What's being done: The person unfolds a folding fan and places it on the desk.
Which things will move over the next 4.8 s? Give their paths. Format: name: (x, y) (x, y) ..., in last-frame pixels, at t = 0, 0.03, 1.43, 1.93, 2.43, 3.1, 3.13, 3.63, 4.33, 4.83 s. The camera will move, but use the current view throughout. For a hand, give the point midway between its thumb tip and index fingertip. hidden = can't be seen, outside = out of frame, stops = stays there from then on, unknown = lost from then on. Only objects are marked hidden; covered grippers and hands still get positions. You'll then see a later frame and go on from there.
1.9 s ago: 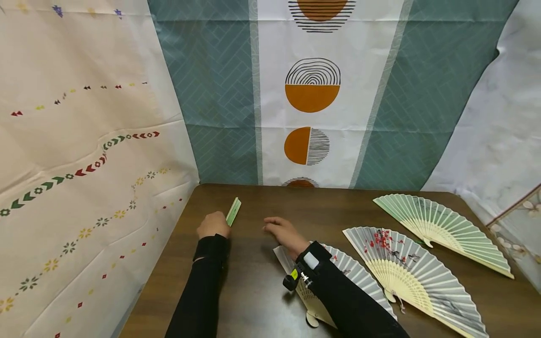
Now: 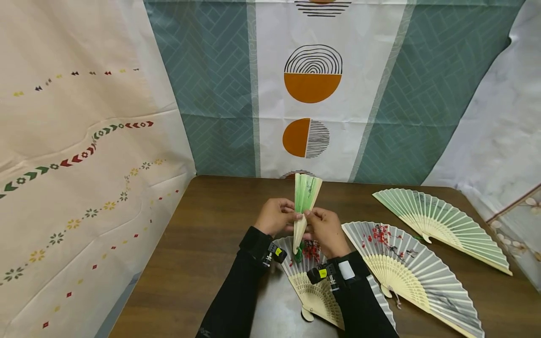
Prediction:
green folding fan with ink painting: (303, 207) (303, 207) (306, 190) (308, 183) (309, 176) (309, 172) (309, 172) (307, 170) (245, 188) (236, 203)
left hand: (298, 213) (298, 214) (286, 202) (284, 196) (280, 192) (278, 190) (278, 189) (274, 190) (215, 216) (203, 227)
right hand: (302, 213) (302, 213) (320, 205) (325, 201) (334, 201) (337, 201) (337, 201) (338, 200) (276, 201) (265, 206)

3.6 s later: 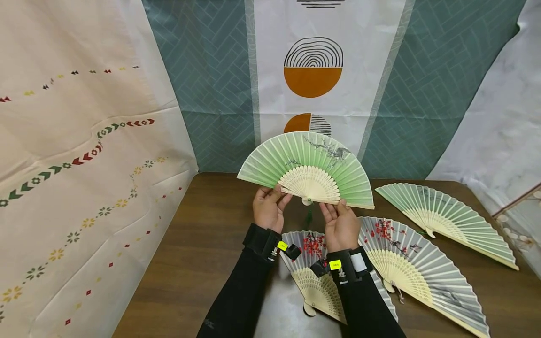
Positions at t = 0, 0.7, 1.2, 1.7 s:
green folding fan with ink painting: (308, 166) (246, 185) (238, 200) (239, 202)
left hand: (275, 186) (216, 213) (205, 224) (201, 230)
right hand: (339, 196) (277, 197) (266, 202) (270, 202)

